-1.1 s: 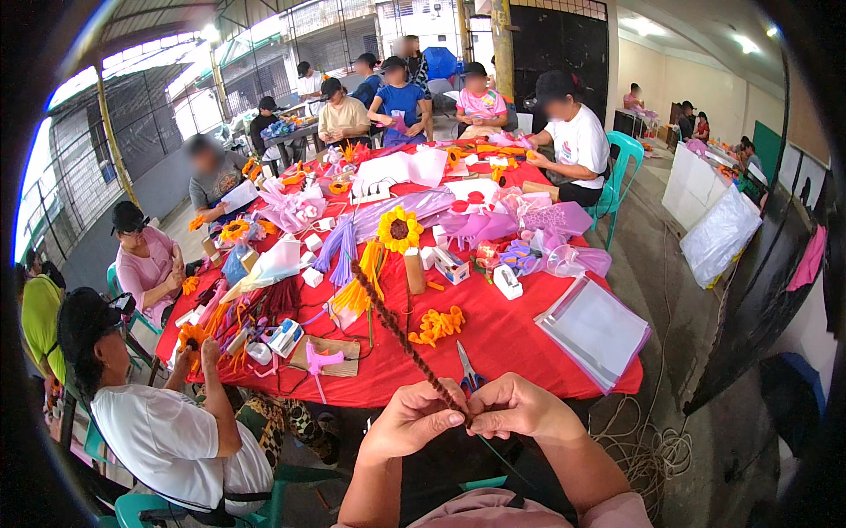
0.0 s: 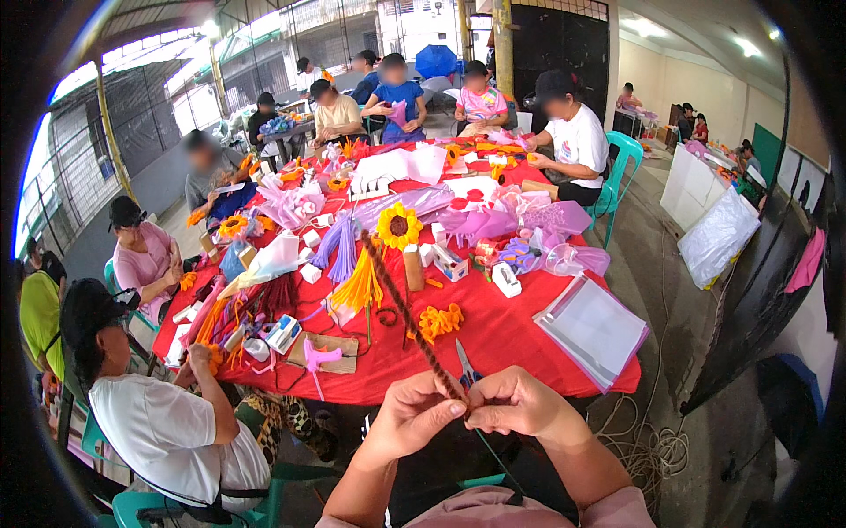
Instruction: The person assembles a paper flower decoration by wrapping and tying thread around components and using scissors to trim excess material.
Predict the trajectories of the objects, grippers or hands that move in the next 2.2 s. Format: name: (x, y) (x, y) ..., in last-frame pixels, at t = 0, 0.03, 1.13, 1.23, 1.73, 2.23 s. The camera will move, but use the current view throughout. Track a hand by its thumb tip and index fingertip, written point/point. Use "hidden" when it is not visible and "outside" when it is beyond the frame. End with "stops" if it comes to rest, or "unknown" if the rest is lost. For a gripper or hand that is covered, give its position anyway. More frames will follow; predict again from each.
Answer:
brown twisted pipe cleaner on green wire stem: (434, 364) (432, 357) (457, 352) (453, 359) (449, 354) (445, 344)
left hand: (463, 405)/(459, 405) (462, 403)/(458, 401) (465, 387)/(472, 376) (465, 395)/(471, 390) (464, 388)/(461, 390) (466, 374)/(461, 380)
right hand: (469, 421)/(478, 425) (468, 417)/(479, 422) (475, 401)/(476, 405) (478, 407)/(476, 411) (471, 405)/(480, 405) (474, 388)/(476, 384)

